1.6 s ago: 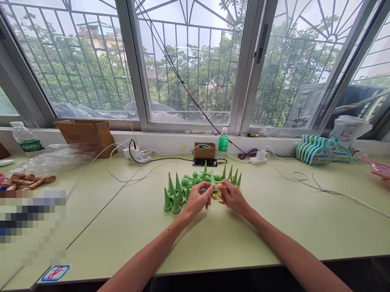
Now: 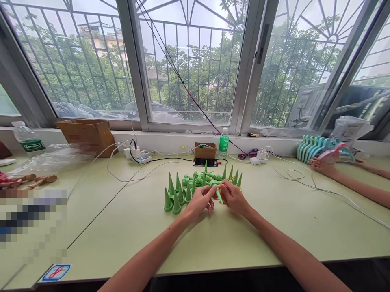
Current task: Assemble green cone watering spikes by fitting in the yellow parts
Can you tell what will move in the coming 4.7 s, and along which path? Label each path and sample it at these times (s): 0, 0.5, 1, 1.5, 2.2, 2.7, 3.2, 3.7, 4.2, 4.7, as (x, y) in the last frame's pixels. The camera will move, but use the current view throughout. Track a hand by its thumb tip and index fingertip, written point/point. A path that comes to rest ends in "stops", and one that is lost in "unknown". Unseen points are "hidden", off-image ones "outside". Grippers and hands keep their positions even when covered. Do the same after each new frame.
left hand: (217, 186)/(216, 197) (222, 195)/(215, 196) (217, 188)/(215, 196) (214, 182)/(217, 196) (219, 194)/(223, 190) (215, 184)/(216, 196) (220, 190)/(214, 193) (221, 193)/(216, 188) (212, 181)/(216, 193) (218, 189)/(216, 195)
right hand: (221, 185)/(223, 193) (221, 183)/(227, 201) (223, 182)/(226, 195) (221, 185)/(225, 195) (221, 184)/(227, 200) (221, 184)/(224, 195) (221, 185)/(225, 196) (222, 183)/(226, 199) (221, 186)/(223, 196) (222, 185)/(226, 196)

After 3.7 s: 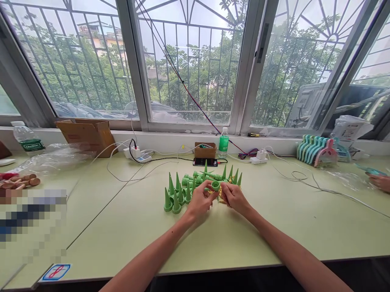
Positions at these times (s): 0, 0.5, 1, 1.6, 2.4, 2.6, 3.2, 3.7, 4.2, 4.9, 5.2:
left hand: (221, 192)/(216, 188) (212, 180)/(216, 193) (218, 188)/(216, 194) (219, 193)/(220, 189) (218, 185)/(219, 195) (218, 186)/(216, 194) (220, 192)/(218, 185) (214, 182)/(219, 198) (223, 196)/(221, 192) (217, 186)/(215, 191) (215, 184)/(217, 196)

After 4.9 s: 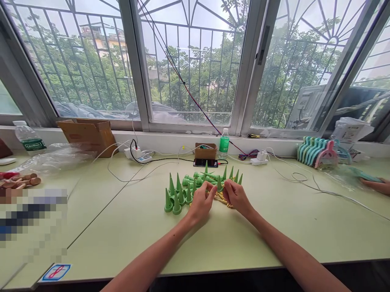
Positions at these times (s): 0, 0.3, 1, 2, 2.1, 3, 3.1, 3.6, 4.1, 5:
left hand: (217, 187)/(216, 192) (216, 184)/(217, 197) (217, 187)/(219, 196) (220, 192)/(218, 184) (219, 188)/(216, 186) (221, 191)/(219, 197) (223, 195)/(220, 198) (220, 192)/(218, 185) (218, 186)/(217, 197) (214, 183)/(216, 196)

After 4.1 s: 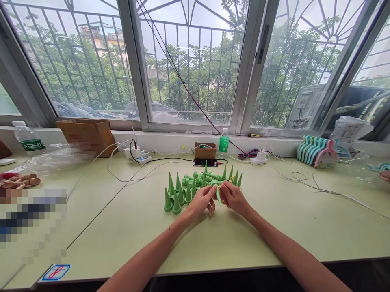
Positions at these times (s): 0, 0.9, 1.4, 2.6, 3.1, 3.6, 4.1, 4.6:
green cone watering spike: (218, 193) (216, 188) (218, 190) (218, 192) (219, 195) (217, 185) (217, 189) (220, 189)
left hand: (218, 185)/(217, 197) (214, 183)/(215, 196) (220, 191)/(218, 196) (218, 185)/(218, 197) (223, 196)/(217, 196) (214, 183)/(215, 196) (215, 183)/(221, 196) (220, 192)/(220, 196)

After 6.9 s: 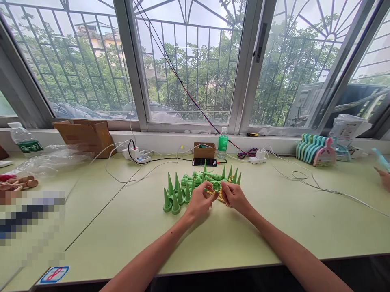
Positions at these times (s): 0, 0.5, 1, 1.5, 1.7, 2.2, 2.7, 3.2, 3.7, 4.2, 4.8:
left hand: (222, 193)/(215, 192) (216, 184)/(220, 195) (221, 195)/(218, 198) (218, 190)/(215, 191) (216, 185)/(218, 199) (219, 190)/(216, 197) (220, 195)/(218, 187) (219, 188)/(216, 192) (216, 185)/(219, 195) (223, 196)/(220, 195) (218, 189)/(215, 190)

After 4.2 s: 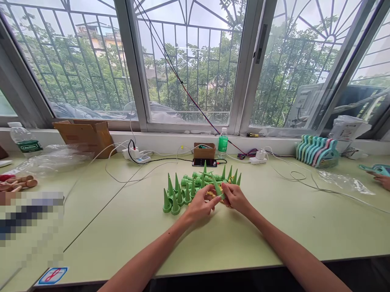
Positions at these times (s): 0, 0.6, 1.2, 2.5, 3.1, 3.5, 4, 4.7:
left hand: (222, 197)/(220, 196) (218, 189)/(215, 191) (217, 188)/(217, 199) (215, 185)/(220, 201) (222, 197)/(217, 200) (220, 197)/(220, 197) (219, 190)/(218, 195) (218, 191)/(219, 197)
right hand: (222, 184)/(226, 199) (222, 182)/(225, 196) (221, 184)/(225, 196) (221, 184)/(224, 196) (220, 184)/(227, 201) (220, 183)/(228, 203) (218, 186)/(224, 198) (217, 192)/(226, 201)

